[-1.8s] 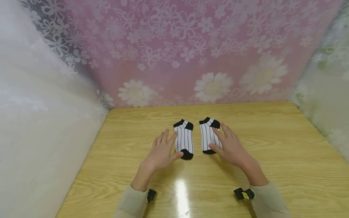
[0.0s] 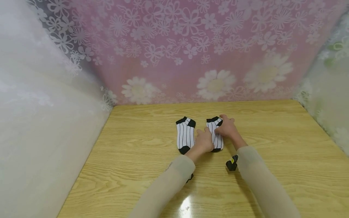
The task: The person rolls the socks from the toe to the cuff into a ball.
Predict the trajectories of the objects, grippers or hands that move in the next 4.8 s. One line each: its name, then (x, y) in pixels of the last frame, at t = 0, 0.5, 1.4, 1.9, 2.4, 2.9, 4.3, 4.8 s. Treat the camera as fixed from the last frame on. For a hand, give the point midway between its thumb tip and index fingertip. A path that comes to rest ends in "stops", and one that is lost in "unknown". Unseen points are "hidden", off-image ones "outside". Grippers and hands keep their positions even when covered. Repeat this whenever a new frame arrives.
white striped ankle sock with black trim: (215, 134) (218, 137) (210, 133) (192, 134) (186, 135) (186, 136) (186, 132) (186, 132)
left hand: (212, 137) (218, 143) (212, 138) (195, 140) (189, 141) (188, 144) (186, 151) (187, 147)
right hand: (222, 123) (224, 124) (215, 120) (197, 122) (191, 123) (191, 124) (194, 148) (192, 147)

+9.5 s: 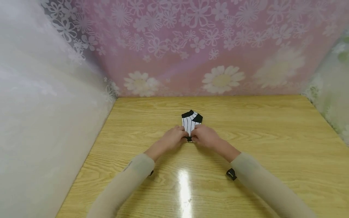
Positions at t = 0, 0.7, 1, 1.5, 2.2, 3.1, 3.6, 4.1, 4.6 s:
right hand: (196, 140) (197, 140) (197, 138) (199, 139) (198, 137) stops

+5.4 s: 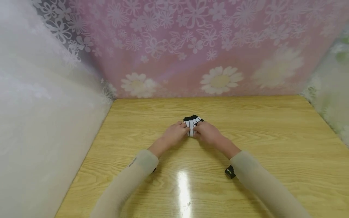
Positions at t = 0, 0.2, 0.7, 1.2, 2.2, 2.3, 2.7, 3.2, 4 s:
white striped ankle sock with black trim: (192, 126) (192, 125) (192, 127) (193, 129) (193, 128) (193, 128) (194, 131) stops

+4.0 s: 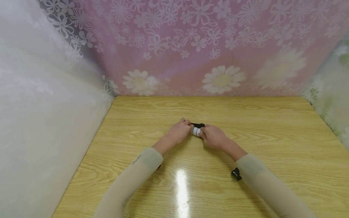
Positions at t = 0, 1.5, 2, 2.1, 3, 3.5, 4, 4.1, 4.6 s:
white striped ankle sock with black trim: (197, 130) (197, 131) (198, 127) (199, 126) (202, 118) (202, 117) (204, 116) (203, 116) (198, 120)
white striped ankle sock with black trim: (197, 131) (197, 131) (198, 127) (199, 126) (201, 118) (201, 117) (204, 116) (203, 116) (198, 120)
left hand: (195, 130) (199, 129) (199, 126) (203, 126) (207, 115) (204, 113) (204, 116) (204, 115) (201, 114)
right hand: (204, 136) (206, 135) (207, 136) (208, 135) (207, 123) (206, 121) (211, 119) (210, 120) (204, 125)

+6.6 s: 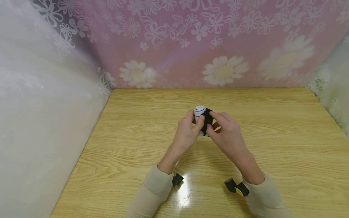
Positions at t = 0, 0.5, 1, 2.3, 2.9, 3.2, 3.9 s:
white striped ankle sock with black trim: (202, 120) (202, 118) (203, 118) (206, 118) (203, 118) (206, 120) (214, 130)
white striped ankle sock with black trim: (202, 120) (202, 118) (203, 118) (206, 118) (203, 118) (206, 120) (214, 130)
left hand: (207, 116) (211, 117) (209, 116) (209, 113) (210, 115) (210, 116) (217, 128)

